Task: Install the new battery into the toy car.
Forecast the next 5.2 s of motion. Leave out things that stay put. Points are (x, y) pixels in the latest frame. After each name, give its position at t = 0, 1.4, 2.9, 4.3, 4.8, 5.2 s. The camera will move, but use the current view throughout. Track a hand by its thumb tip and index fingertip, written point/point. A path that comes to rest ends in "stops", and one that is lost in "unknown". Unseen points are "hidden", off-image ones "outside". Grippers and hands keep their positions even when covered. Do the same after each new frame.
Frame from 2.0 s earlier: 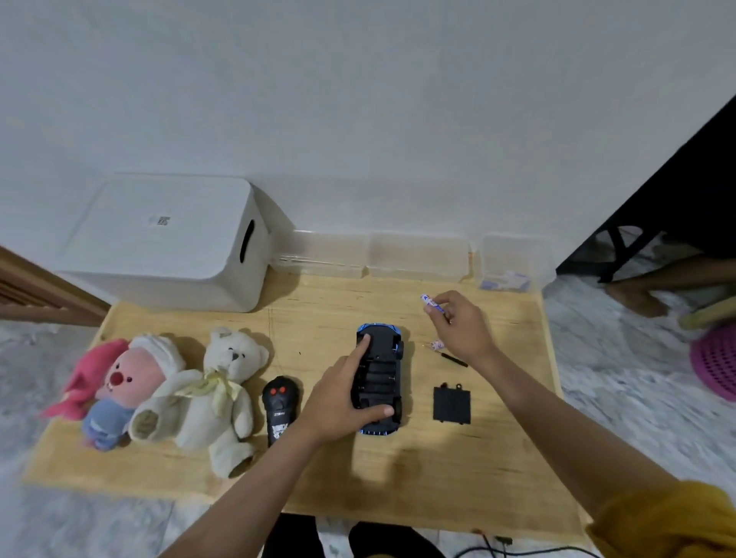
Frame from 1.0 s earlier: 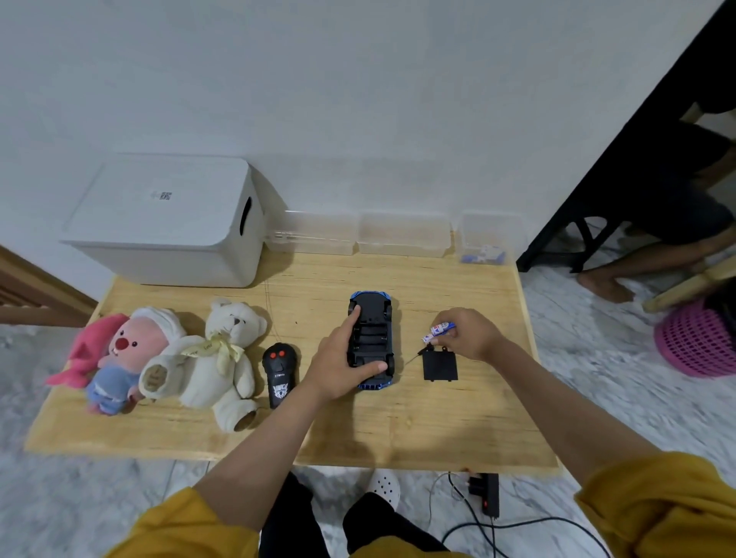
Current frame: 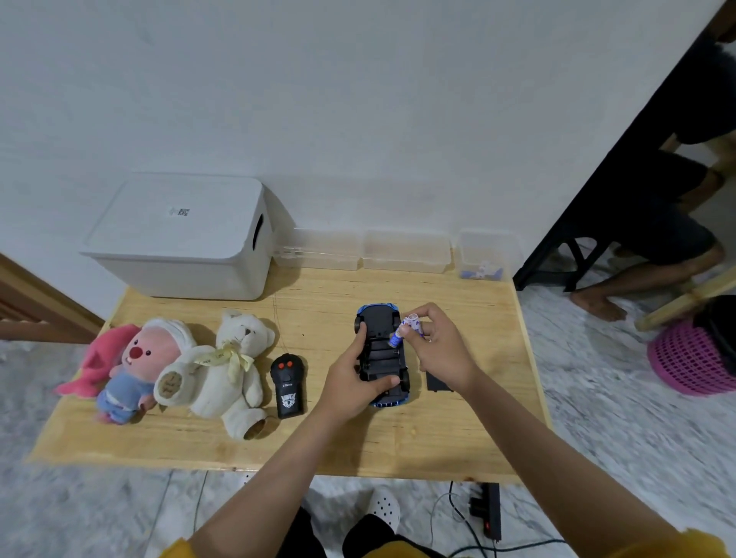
blue toy car: (381, 354) (372, 339) (354, 348) (357, 359) (361, 370) (357, 374)
blue and white battery: (414, 326) (390, 322) (353, 337) (352, 347) (353, 356) (348, 363)
blue and white battery: (399, 334) (369, 329) (375, 344) (362, 367) (363, 378) (359, 385)
blue and white battery: hidden hidden hidden (388, 344) (367, 359) (355, 370)
left hand: (396, 380)/(364, 324) (393, 370)/(355, 301) (380, 378)/(332, 314) (375, 395)/(336, 319) (379, 402)/(343, 326) (377, 407)/(342, 328)
right hand: (401, 323)/(406, 322) (372, 322)/(382, 325) (376, 336)/(386, 341) (380, 336)/(379, 320) (358, 363)/(349, 349) (352, 370)/(348, 365)

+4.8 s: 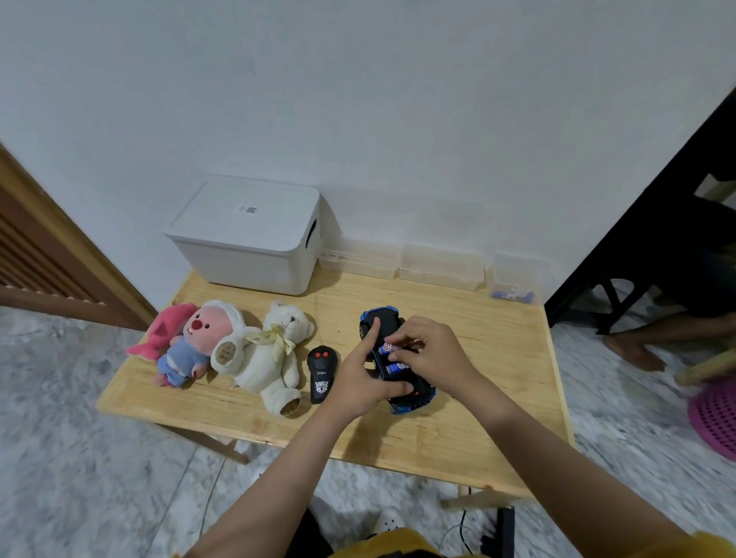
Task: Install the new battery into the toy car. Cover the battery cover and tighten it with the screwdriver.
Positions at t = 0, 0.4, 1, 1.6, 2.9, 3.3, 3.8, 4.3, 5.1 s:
blue toy car: (394, 361) (391, 364) (389, 392) (393, 408) (400, 396) (397, 394) (394, 386) (387, 396) (368, 383)
blue and white battery: (389, 347) (384, 352) (386, 379) (389, 395) hidden hidden hidden hidden hidden
blue and white battery: (397, 367) (393, 372) (392, 399) (395, 416) hidden hidden hidden hidden hidden
blue and white battery: (401, 351) (388, 361) (389, 389) (392, 405) hidden hidden hidden hidden hidden
black battery cover: (476, 378) (476, 378) (476, 378) (470, 380) (405, 385) (401, 385) (399, 377) (392, 386) (372, 367)
small black screwdriver: hidden hidden (462, 359) (462, 359) (462, 359) (462, 359) (462, 359) (462, 359) (445, 352)
left hand: (409, 392)/(381, 320) (407, 395)/(380, 322) (396, 425)/(379, 353) (400, 445)/(383, 374) (403, 426)/(389, 366) (399, 423)/(384, 369) (378, 375)/(381, 359) (371, 385)/(386, 358) (350, 375)/(364, 345)
right hand: (392, 354)/(386, 340) (386, 361)/(383, 356) (431, 377)/(411, 368) (463, 398)/(482, 377) (413, 388)/(412, 367) (410, 387)/(408, 365) (407, 378)/(403, 362) (412, 377)/(417, 367) (450, 359)/(447, 358)

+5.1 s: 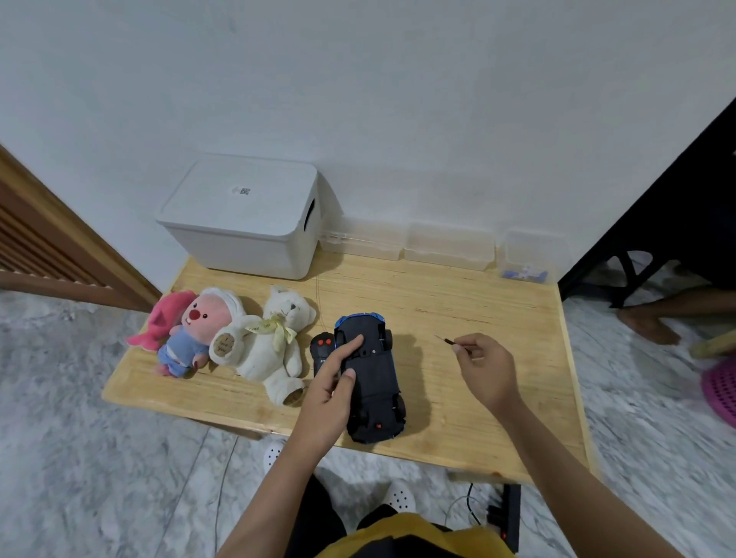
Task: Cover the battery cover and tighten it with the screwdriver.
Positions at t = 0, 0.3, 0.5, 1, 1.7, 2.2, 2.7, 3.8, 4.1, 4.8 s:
blue toy car: (370, 377) (383, 365) (389, 365) (383, 354) (373, 349) (373, 342) (376, 349) stops
black battery cover: (371, 373) (384, 359) (392, 359) (385, 347) (375, 340) (375, 334) (378, 341) (380, 345) stops
small black screwdriver: (452, 343) (446, 325) (433, 336) (412, 324) (388, 306) (389, 293) (400, 308) (381, 301) stops
left hand: (352, 368)/(366, 338) (360, 355)/(377, 323) (377, 347)/(384, 322) (377, 342)/(375, 306) (369, 336)/(364, 300) (365, 328)/(360, 293) (369, 334)/(364, 299) (368, 337)/(365, 304) stops
right hand: (458, 347)/(455, 345) (461, 328)/(454, 321) (454, 321)/(439, 322) (434, 316)/(429, 314) (403, 295)/(397, 289) (406, 279)/(397, 268) (424, 292)/(418, 291) (392, 291)/(400, 263) (401, 286)/(399, 269) (395, 296)/(396, 271)

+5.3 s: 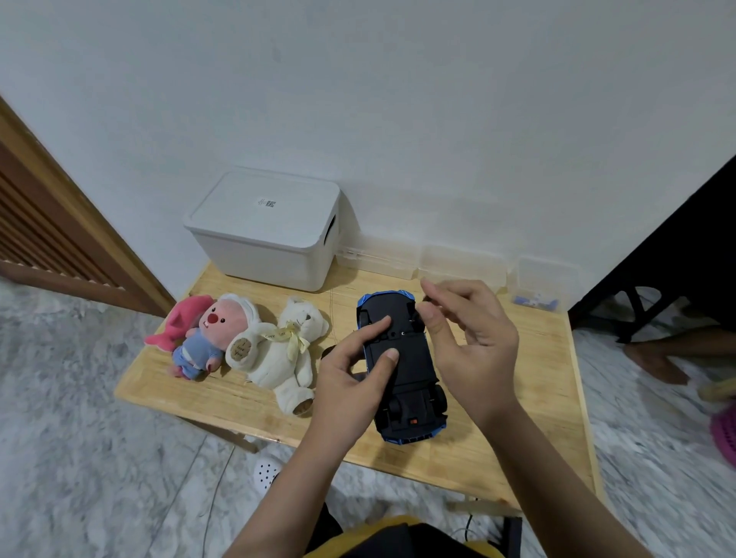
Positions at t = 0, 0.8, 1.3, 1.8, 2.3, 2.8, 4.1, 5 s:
small black screwdriver: (422, 306) (421, 299) (424, 298) (419, 311) (420, 314) (416, 314) (416, 356) (469, 350)
left hand: (394, 351)/(394, 318) (398, 347)/(402, 315) (396, 347)/(402, 318) (388, 355)/(391, 323) (385, 355)/(388, 324) (382, 354)/(385, 324) (389, 362)/(383, 319) (421, 359)/(401, 328)
right hand: (420, 304)/(425, 279) (418, 297)/(421, 278) (424, 303)/(422, 277) (424, 308)/(425, 283) (424, 312)/(429, 285) (417, 311)/(424, 286) (420, 365)/(418, 367) (465, 363)/(467, 361)

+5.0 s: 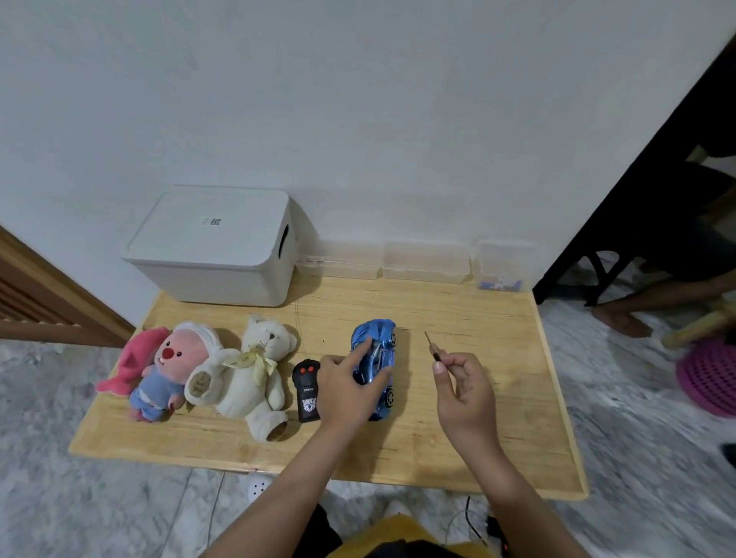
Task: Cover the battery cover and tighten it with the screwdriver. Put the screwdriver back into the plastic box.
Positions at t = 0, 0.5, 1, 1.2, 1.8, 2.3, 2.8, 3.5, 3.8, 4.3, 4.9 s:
small black screwdriver: (435, 351) (430, 362) (400, 291) (386, 255) (369, 240) (379, 213) (356, 247) (354, 257) stops
left hand: (391, 364)/(368, 334) (393, 367)/(368, 347) (354, 296)/(328, 278) (343, 273)/(320, 251) (341, 250)/(322, 231) (334, 261)/(320, 226) (333, 265)/(317, 215) (334, 265)/(317, 221) (331, 273)/(326, 237) (320, 276)/(327, 248) (322, 257)/(309, 221)
right hand: (434, 363)/(435, 362) (431, 373)/(433, 373) (395, 292)/(393, 289) (365, 265)/(385, 245) (366, 258)/(370, 231) (371, 226)/(378, 211) (360, 245)/(360, 252) (368, 222)/(364, 216) (364, 245)/(361, 237) (378, 288)/(360, 272) (343, 269)/(346, 252)

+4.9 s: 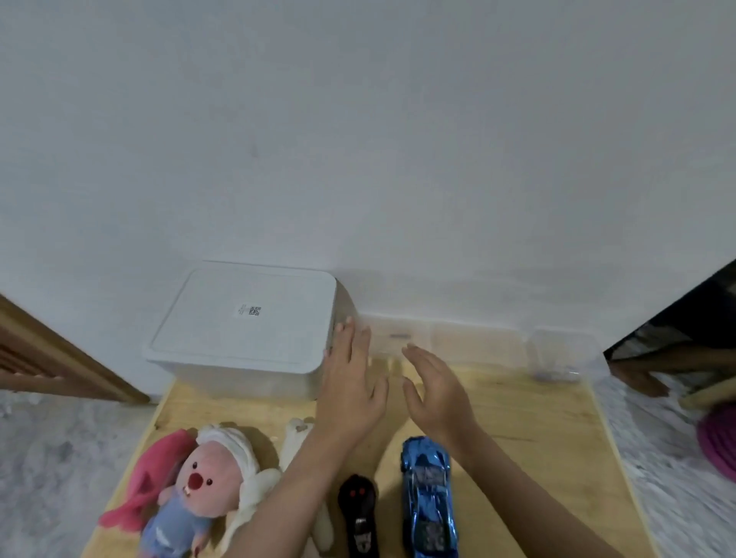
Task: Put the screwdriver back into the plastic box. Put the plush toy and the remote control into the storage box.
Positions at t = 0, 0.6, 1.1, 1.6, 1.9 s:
white storage box lid: (245, 314) (246, 317) (248, 311) (297, 311) (419, 352)
left hand: (385, 368)/(368, 322) (208, 363)/(142, 317) (198, 361)/(160, 317) (254, 372)/(214, 312) (390, 405)/(337, 344)
right hand: (405, 377)/(404, 352) (245, 385)/(289, 321) (250, 371)/(312, 309) (317, 354)/(378, 310) (456, 406)/(512, 364)

